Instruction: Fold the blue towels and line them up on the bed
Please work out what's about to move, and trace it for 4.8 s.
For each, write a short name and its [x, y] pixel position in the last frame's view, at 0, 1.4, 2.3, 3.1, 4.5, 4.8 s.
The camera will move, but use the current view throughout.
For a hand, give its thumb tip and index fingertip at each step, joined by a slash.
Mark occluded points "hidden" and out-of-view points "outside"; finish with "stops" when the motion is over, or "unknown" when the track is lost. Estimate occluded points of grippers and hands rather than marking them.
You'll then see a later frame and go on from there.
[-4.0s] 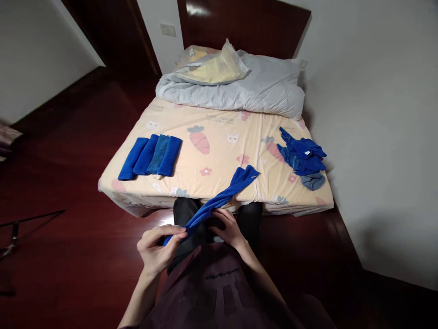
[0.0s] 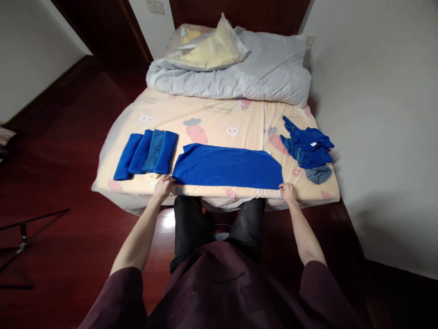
left hand: [174, 183]/[178, 181] [213, 177]/[214, 166] [203, 174]/[203, 165] [183, 146]/[185, 146] [193, 155]/[190, 147] [194, 155]/[190, 146]
right hand: [281, 188]/[278, 188] [215, 176]/[215, 166] [268, 177]/[272, 168] [268, 177]/[271, 167] [278, 152]/[279, 153] [245, 162]/[245, 155]

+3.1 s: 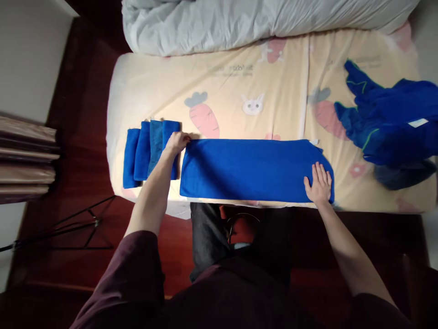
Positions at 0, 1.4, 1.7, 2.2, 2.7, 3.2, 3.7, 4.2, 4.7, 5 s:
blue towel: [255, 170] [244, 171] stops
left hand: [188, 140]/[191, 138] [201, 153]/[195, 141] [201, 154]/[196, 141] [201, 154]/[196, 140] [201, 160]/[196, 147] [194, 185]/[192, 171] [194, 187]/[191, 173] [204, 228]/[200, 216] [204, 227]/[199, 215] [208, 225]/[208, 214]
right hand: [307, 180]/[314, 164] [329, 138]/[329, 139] [273, 159]/[272, 146] [298, 152]/[304, 138] [302, 169]/[306, 155] [319, 187]/[323, 172] [317, 185]/[325, 172] [277, 211]/[281, 198] [251, 212]/[250, 207] [251, 204]/[250, 202]

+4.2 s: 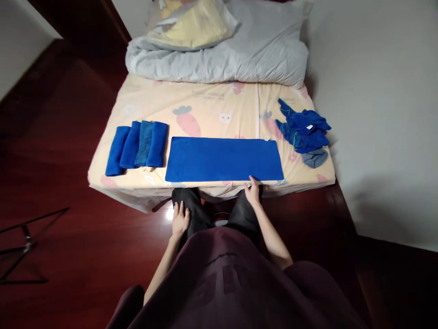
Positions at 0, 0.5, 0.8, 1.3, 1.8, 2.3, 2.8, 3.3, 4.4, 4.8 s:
blue towel: [224, 159] [224, 159] [224, 159] [224, 159] [224, 161] [225, 160] [224, 160] [225, 158] [239, 132] [235, 123]
left hand: [187, 209]/[182, 202] [187, 208]/[182, 200] [191, 205]/[190, 198] [226, 160]/[228, 157] [230, 142]/[232, 141] [231, 138]/[231, 139] [230, 136]/[231, 136] [229, 132]/[232, 131] [208, 76]/[204, 75] [184, 67]/[181, 60]
right hand: [245, 183]/[248, 176] [227, 185]/[226, 184] [227, 181]/[226, 181] [228, 182]/[228, 182] [229, 181]/[228, 179] [229, 180]/[227, 179] [229, 182]/[227, 181] [228, 181]/[225, 181] [284, 132]/[281, 131] [293, 107]/[295, 104]

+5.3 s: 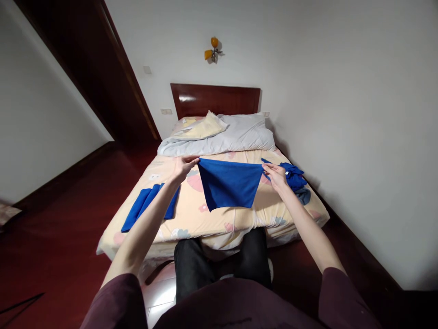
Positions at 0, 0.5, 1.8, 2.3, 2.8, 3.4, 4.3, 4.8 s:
blue towel: [230, 184] [225, 196] [222, 200] [223, 204] [224, 205] [223, 209] [223, 207] [223, 204]
left hand: [202, 159]/[199, 158] [189, 178]/[188, 177] [202, 222]/[201, 219] [201, 227]/[200, 226] [206, 209]/[202, 210] [208, 187]/[209, 185] stops
right hand: [262, 166]/[264, 164] [261, 181]/[263, 179] [242, 216]/[245, 213] [244, 221]/[250, 219] [242, 213]/[247, 212] [241, 211]/[245, 210] [236, 187]/[236, 188] [237, 185]/[236, 186]

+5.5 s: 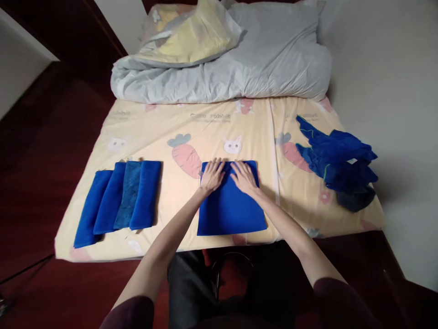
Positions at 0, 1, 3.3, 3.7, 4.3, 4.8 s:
blue towel: [231, 198] [231, 198] [233, 210] [232, 214] stops
left hand: [220, 171]/[220, 162] [223, 213]/[219, 198] [201, 232]/[200, 234] unknown
right hand: [236, 173]/[235, 163] [241, 210]/[244, 195] [264, 233]/[265, 221] [265, 240]/[264, 226] [266, 233]/[261, 230] [260, 227]/[256, 222]

